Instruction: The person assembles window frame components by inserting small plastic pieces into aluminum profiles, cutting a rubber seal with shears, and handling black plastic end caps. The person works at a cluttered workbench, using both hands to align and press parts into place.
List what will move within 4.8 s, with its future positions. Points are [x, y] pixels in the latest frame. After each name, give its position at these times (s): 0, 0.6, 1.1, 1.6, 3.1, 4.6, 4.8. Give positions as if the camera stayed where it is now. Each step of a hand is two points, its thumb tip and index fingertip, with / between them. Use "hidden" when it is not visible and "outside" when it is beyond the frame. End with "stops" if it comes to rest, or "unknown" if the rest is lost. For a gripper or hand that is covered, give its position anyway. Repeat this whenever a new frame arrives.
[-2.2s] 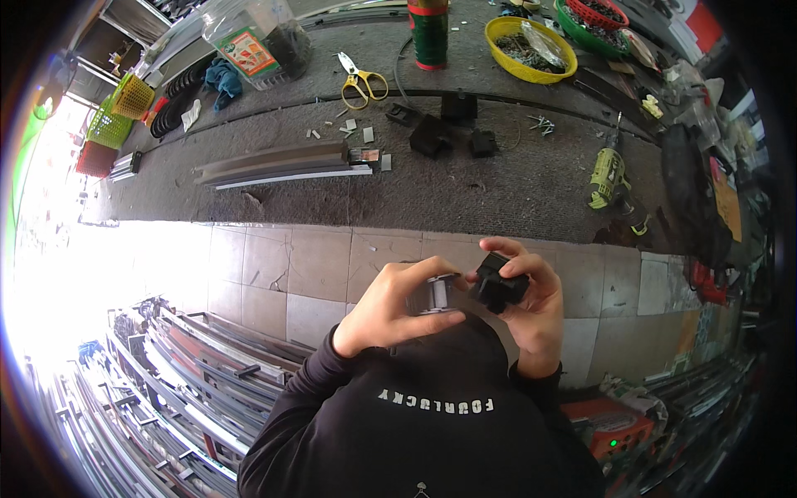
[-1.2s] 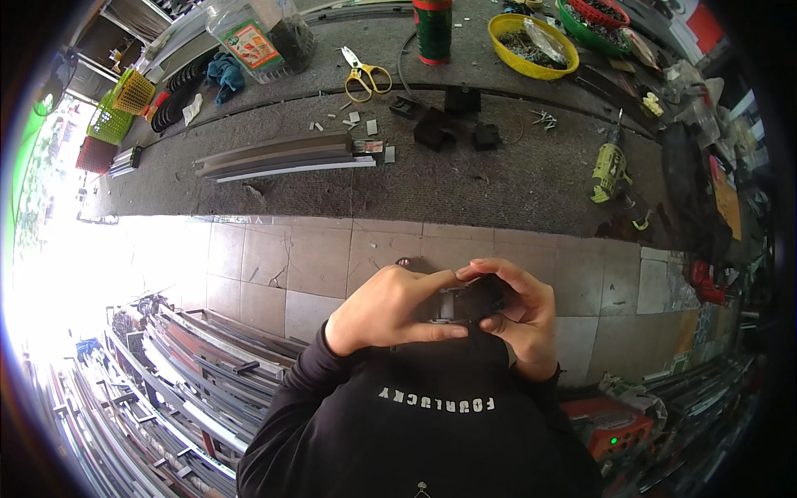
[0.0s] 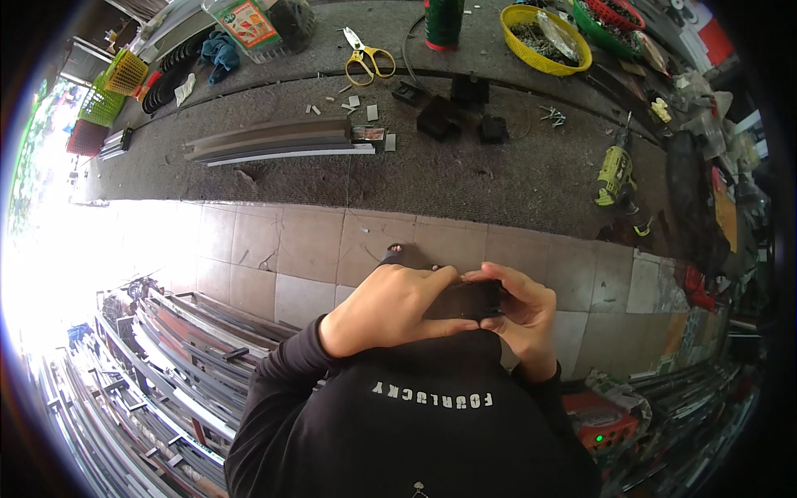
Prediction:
black plastic link chain: [446, 303] [442, 308] [463, 329] [461, 301] [480, 269] [442, 238] [440, 242]
black plastic end cap: [482, 300] [490, 316] [497, 330] [495, 295] [514, 263] [479, 235] [471, 239]
left hand: [464, 331]/[449, 279] [464, 342]/[437, 277] [467, 359]/[469, 303] [489, 325]/[468, 286] [493, 301]/[490, 248] [468, 231]/[469, 229] [459, 235]/[461, 232]
right hand: [473, 326]/[478, 269] [461, 333]/[476, 290] [502, 343]/[486, 302] [512, 305]/[493, 272] [552, 225]/[510, 241] [496, 199]/[476, 227] [485, 205]/[469, 231]

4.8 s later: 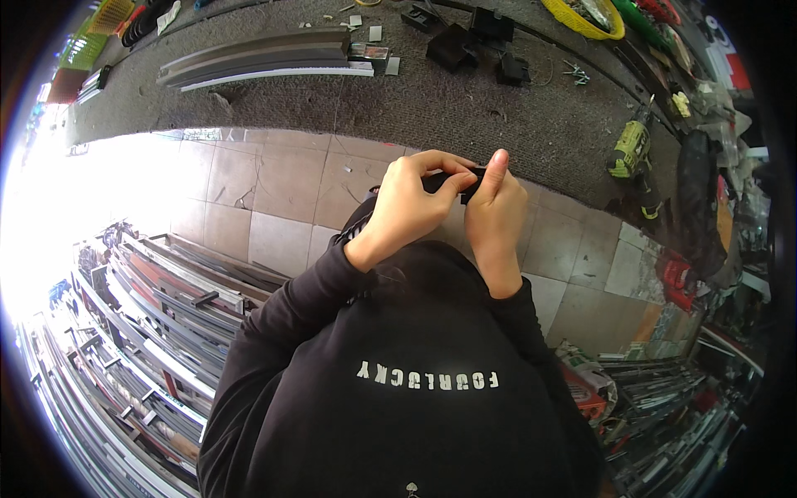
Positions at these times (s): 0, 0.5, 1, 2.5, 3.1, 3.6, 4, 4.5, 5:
black plastic link chain: [438, 183] [442, 163] [546, 178] [467, 109] [511, 173] [594, 324] [627, 378] [667, 361] [693, 328]
black plastic end cap: [474, 184] [483, 167] [667, 200] hidden hidden hidden hidden [679, 321] [700, 314]
black plastic end cap: [421, 19] [421, 19] [421, 19] [536, 48] [599, 145] [621, 368] [649, 404] [681, 372] [699, 359]
left hand: [462, 177]/[464, 175] [470, 162]/[468, 146] [371, 175]/[373, 183] [461, 146]/[457, 103] [504, 211]/[516, 165] [585, 340]/[597, 322] [620, 384]/[634, 374] [661, 363]/[673, 356] [685, 357]/[694, 348]
right hand: [498, 148]/[471, 176] [517, 134]/[481, 165] [685, 205]/[659, 193] [557, 112]/[552, 59] [580, 181]/[599, 150] [629, 363]/[615, 363] [652, 400]/[642, 399] [684, 375]/[675, 369] [702, 362]/[695, 356]

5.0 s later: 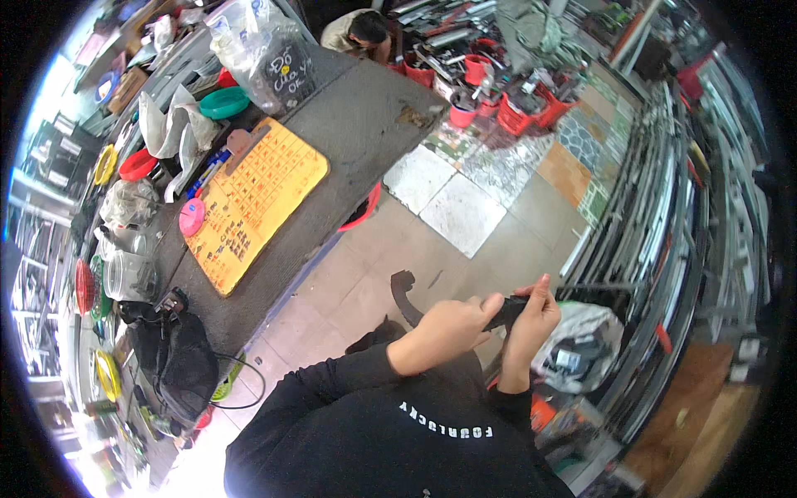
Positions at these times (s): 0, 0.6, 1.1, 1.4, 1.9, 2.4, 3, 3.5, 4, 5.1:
black plastic link chain: [416, 316] [487, 153] [453, 101] [453, 91] [452, 93] [458, 103] [449, 113] stops
black plastic end cap: [511, 310] [518, 137] [474, 87] [469, 75] [467, 75] [469, 80] [458, 93] [438, 121] [446, 98] [447, 95]
left hand: [483, 338]/[484, 305] [502, 161]/[491, 139] [467, 109]/[449, 97] [466, 95]/[445, 86] [468, 95]/[443, 88] [472, 105]/[452, 102] [468, 111]/[453, 114] [451, 97]/[454, 104] [456, 101]/[457, 107] [458, 95]/[458, 106]
right hand: [546, 277]/[515, 295] [509, 147]/[503, 123] [463, 96]/[454, 76] [464, 77]/[448, 63] [463, 74]/[449, 67] [470, 82]/[452, 75] [461, 97]/[445, 89] [440, 122]/[434, 128] [490, 214]/[494, 216] [480, 198]/[485, 202]

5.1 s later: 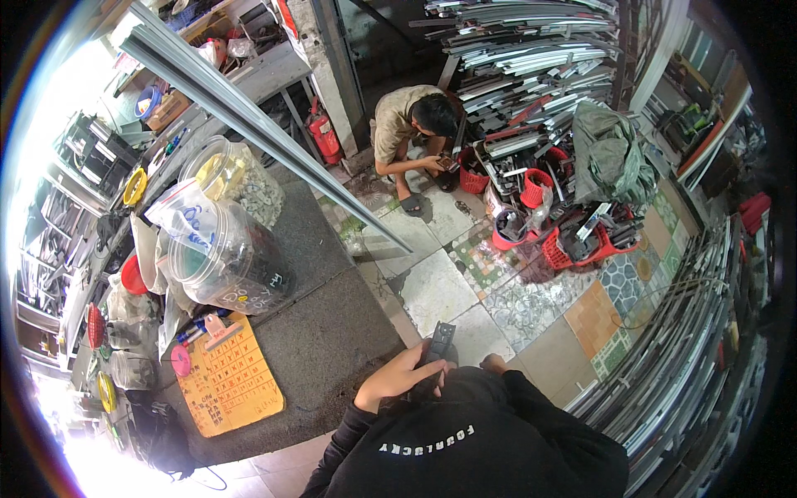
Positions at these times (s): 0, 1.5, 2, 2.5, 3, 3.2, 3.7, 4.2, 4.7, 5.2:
black plastic link chain: [426, 371] [426, 371] [428, 369] [387, 425] [328, 466] [307, 476] [257, 463] [272, 426] [269, 427] [264, 428]
black plastic end cap: [442, 336] [442, 336] [442, 337] [397, 392] [309, 435] [296, 447] [256, 448] [274, 397] [271, 397] [263, 395]
clear zip bag with blue writing: [187, 219] [187, 219] [187, 219] [187, 219] [187, 219] [184, 220] [245, 218] [241, 225] [246, 223] [230, 224]
left hand: [445, 361]/[446, 362] [448, 362]/[447, 363] [447, 361]/[446, 360] [388, 411]/[388, 392] [305, 455]/[309, 426] [286, 467]/[305, 441] [241, 460]/[266, 447] [266, 408]/[287, 399] [263, 407]/[283, 401] [255, 405]/[276, 399]
right hand: [479, 365]/[484, 366] [479, 365]/[485, 367] [478, 364]/[484, 366] [476, 323]/[476, 326] [289, 158]/[286, 167] [182, 174]/[181, 179] [248, 206]/[252, 201] [240, 221]/[245, 217] [241, 226]/[247, 221] [228, 220]/[236, 215]

